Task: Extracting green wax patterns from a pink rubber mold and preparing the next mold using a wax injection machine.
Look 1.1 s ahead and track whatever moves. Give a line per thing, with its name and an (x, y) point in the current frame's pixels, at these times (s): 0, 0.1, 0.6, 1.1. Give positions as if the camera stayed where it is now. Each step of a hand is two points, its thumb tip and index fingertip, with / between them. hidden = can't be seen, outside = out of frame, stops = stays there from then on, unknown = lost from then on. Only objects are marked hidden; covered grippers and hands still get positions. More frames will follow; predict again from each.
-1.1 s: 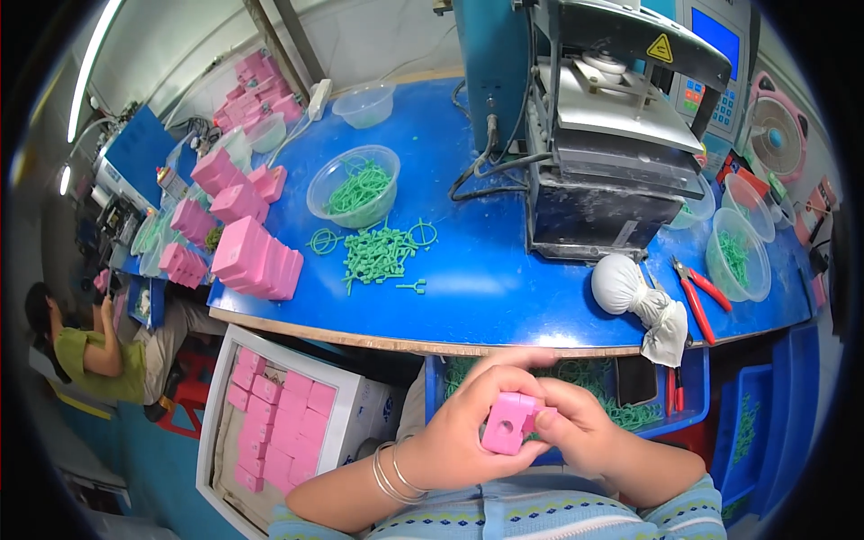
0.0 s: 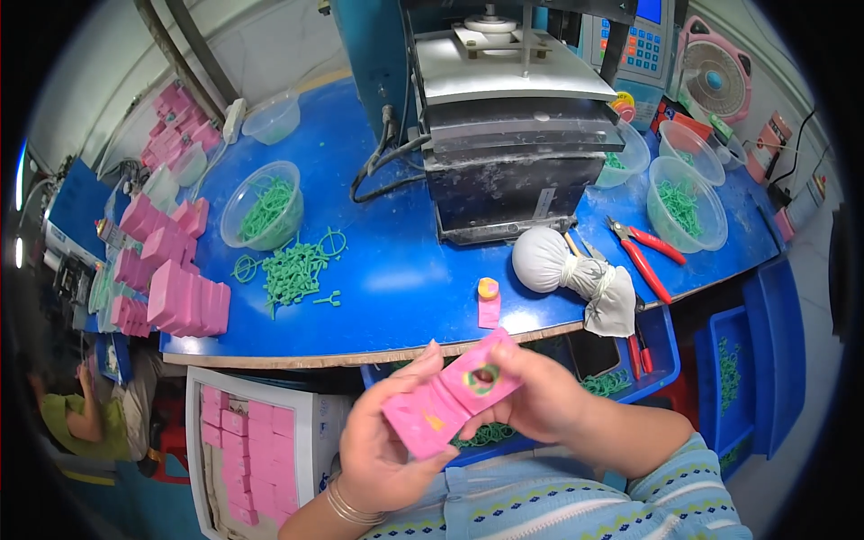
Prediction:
pink rubber mold: (452, 394) (452, 399) (401, 413) (410, 418)
green wax ring pattern: (481, 379) (476, 391) (396, 382) (418, 406)
left hand: (468, 445)/(433, 376) (461, 473)/(422, 377) (331, 352)/(421, 386) (326, 357)/(425, 370)
right hand: (491, 349)/(454, 361) (499, 351)/(464, 359) (445, 476)/(433, 452) (437, 404)/(432, 389)

